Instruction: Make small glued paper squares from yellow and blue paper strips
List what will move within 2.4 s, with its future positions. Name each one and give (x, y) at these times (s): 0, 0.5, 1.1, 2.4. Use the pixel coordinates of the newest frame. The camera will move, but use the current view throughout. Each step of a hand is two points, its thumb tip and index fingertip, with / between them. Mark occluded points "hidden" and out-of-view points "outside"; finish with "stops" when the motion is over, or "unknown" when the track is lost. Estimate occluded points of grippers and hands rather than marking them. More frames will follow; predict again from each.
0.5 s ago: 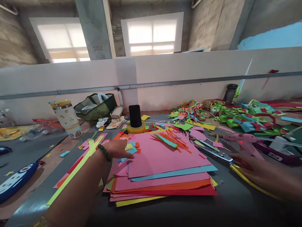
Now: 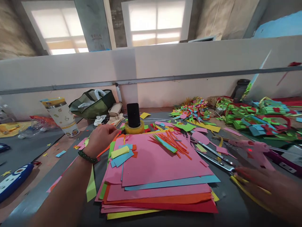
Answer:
bunch of short yellow paper strips: (120, 152) (122, 149) (128, 156) (127, 155)
left hand: (121, 131)/(118, 136) (126, 151)/(116, 150) (125, 152)/(121, 153) (162, 174)/(165, 167)

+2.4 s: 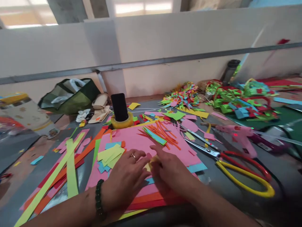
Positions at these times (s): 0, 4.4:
left hand: (150, 171)/(153, 162) (152, 165)/(153, 165)

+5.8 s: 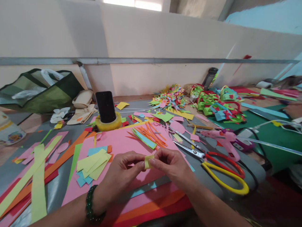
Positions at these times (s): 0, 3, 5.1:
pink hot glue gun: (225, 138) hidden (219, 135)
small yellow paper piece: (149, 162) (131, 144) (131, 144)
small yellow paper piece: hidden (125, 178) (131, 166)
left hand: (151, 162)/(154, 164) (120, 172)/(121, 173) (130, 159)/(127, 167)

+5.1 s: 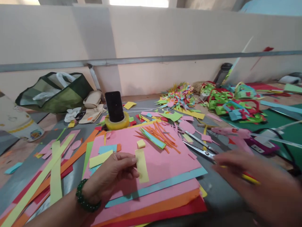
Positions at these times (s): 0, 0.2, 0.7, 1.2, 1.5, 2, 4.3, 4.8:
pink hot glue gun: (237, 136) (237, 136) (237, 136) (237, 136) (237, 136) (237, 136) (237, 136) (202, 149)
small yellow paper piece: (142, 166) (144, 171) (147, 170) (148, 172) (149, 175) (148, 182) (154, 147) (154, 147)
small yellow paper piece: hidden hidden hidden hidden hidden hidden (106, 158) (140, 171)
left hand: (140, 159)/(137, 167) (141, 163)/(139, 175) (145, 171)/(147, 182) (145, 175)/(144, 189) (145, 178)/(148, 190) (146, 178)/(145, 181) (108, 157)/(105, 165) (133, 176)/(137, 178)

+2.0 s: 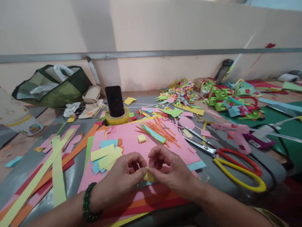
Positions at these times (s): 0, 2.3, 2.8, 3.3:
pink hot glue gun: (237, 131) (237, 131) (202, 144) (169, 156)
small yellow paper piece: (149, 175) (155, 142) stops
small yellow paper piece: hidden (107, 151) (141, 164) (138, 162)
left hand: (147, 170)/(146, 173) (110, 150)/(107, 158) (135, 168)/(138, 171) (135, 167)/(136, 179)

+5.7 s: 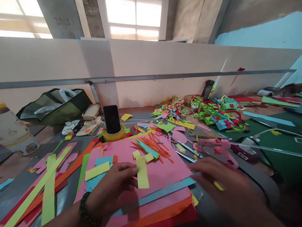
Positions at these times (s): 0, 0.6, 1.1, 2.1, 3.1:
small yellow paper piece: (142, 172) (142, 176) (143, 176) (127, 168) (128, 165)
left hand: (141, 170)/(139, 174) (141, 174)/(144, 181) (143, 177)/(146, 184) (130, 167)/(130, 168) (102, 166)/(95, 165)
right hand: (185, 179)/(176, 172) (144, 179)/(147, 183) (145, 172)/(150, 176) (152, 172)/(150, 159) (164, 173)/(162, 169)

